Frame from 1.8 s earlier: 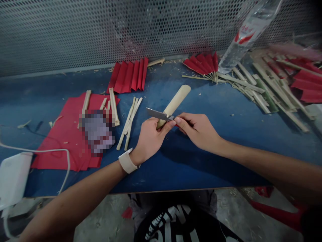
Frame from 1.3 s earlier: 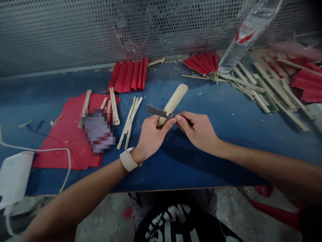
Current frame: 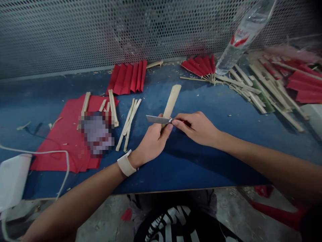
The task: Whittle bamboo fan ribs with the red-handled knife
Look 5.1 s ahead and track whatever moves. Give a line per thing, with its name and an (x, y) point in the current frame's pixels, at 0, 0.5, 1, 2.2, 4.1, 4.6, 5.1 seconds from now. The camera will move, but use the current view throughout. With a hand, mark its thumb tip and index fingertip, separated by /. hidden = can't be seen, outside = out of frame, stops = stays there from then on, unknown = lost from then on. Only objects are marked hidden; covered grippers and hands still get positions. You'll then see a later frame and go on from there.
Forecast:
red-handled knife: (170, 121) (170, 122) (170, 121) (171, 119) hidden hidden (159, 138)
left hand: (173, 123)/(174, 129) (174, 124)/(175, 128) (173, 123)/(171, 128) (176, 122)/(168, 129) (172, 127)/(175, 120) (173, 127)/(176, 121) (175, 126)/(172, 129)

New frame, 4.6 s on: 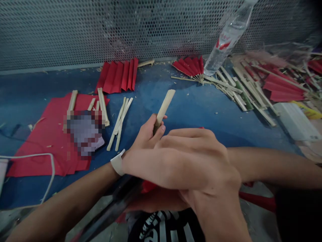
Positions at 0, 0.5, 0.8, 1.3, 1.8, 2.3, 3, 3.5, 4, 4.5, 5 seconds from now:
wide tapered bamboo strip: (163, 110) (160, 109) (157, 108) (163, 108) (163, 110) (165, 110) (165, 108) (165, 107) (163, 109) (162, 106) (160, 112)
red-handled knife: hidden (151, 136) (162, 120) (164, 120) (164, 118) (165, 121) (164, 118) (164, 117) (174, 104) (168, 116) (166, 122)
left hand: (165, 125)/(167, 120) (166, 124)/(164, 127) (161, 123)/(164, 119) (165, 121)/(167, 129) (163, 121)/(162, 129) (166, 122)/(172, 119) (164, 120)/(164, 128) (165, 118)/(162, 129) (167, 119)/(164, 124) (159, 118)/(164, 124) (165, 126)/(166, 126)

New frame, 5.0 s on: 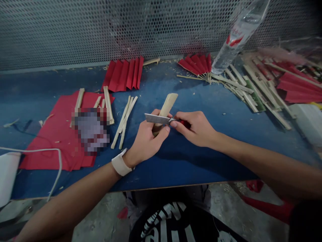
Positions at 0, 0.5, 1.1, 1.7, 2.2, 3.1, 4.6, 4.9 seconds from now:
red-handled knife: (170, 122) (169, 122) (169, 119) (168, 119) (168, 119) (172, 115) (169, 120) (169, 119)
right hand: (170, 123)/(178, 130) (168, 122)/(180, 131) (168, 119)/(179, 131) (168, 119)/(176, 130) (168, 118)/(177, 130) (171, 115)/(175, 128) (168, 120)/(181, 129) (168, 118)/(181, 129)

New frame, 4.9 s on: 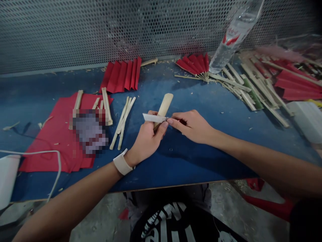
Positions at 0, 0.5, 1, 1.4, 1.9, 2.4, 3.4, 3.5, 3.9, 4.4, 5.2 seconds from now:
left hand: (168, 121)/(164, 122) (166, 122)/(161, 125) (167, 123)/(161, 123) (168, 125)/(161, 124) (169, 125)/(163, 126) (169, 124)/(161, 126) (166, 123)/(162, 125) (164, 122)/(162, 122) (162, 119)/(162, 117) (174, 125)/(162, 127) (175, 129)/(163, 127)

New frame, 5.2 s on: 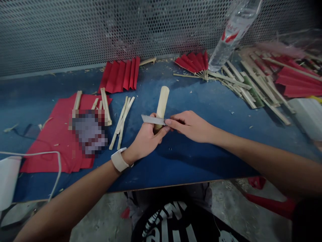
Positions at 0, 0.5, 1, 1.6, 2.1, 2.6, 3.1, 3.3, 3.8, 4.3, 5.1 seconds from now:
left hand: (174, 128)/(162, 126) (174, 129)/(163, 127) (174, 126)/(163, 130) (173, 128)/(162, 127) (171, 124)/(163, 129) (172, 126)/(160, 127) (171, 124)/(164, 128) (170, 122)/(164, 131) (172, 125)/(163, 127) (170, 124)/(163, 129) (172, 125)/(164, 126)

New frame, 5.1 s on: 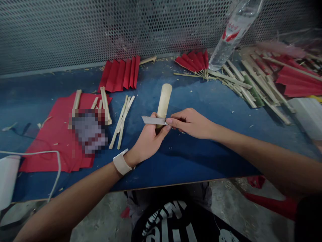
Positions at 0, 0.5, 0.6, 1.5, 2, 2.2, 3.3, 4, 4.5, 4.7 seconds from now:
wide tapered bamboo strip: (163, 106) (164, 106) (164, 106) (164, 108) (161, 106) (148, 107) (137, 96) (169, 108) (138, 102) (138, 102)
red-handled knife: (166, 122) (165, 122) (165, 122) (165, 121) (167, 117) (173, 114) (178, 109) (173, 125) (173, 126) (172, 127)
left hand: (173, 125)/(164, 125) (172, 126)/(162, 127) (172, 125)/(163, 127) (170, 122)/(164, 130) (171, 122)/(160, 128) (156, 114)/(154, 123) (148, 108)/(144, 107) (160, 118)/(163, 111) (150, 104)/(149, 107) (147, 97)/(147, 103)
right hand: (162, 121)/(177, 131) (163, 120)/(177, 131) (163, 120)/(177, 131) (164, 117)/(179, 129) (166, 116)/(179, 127) (172, 114)/(177, 125) (176, 109)/(178, 122) (170, 125)/(172, 130) (169, 127)/(171, 131) (168, 129)/(171, 132)

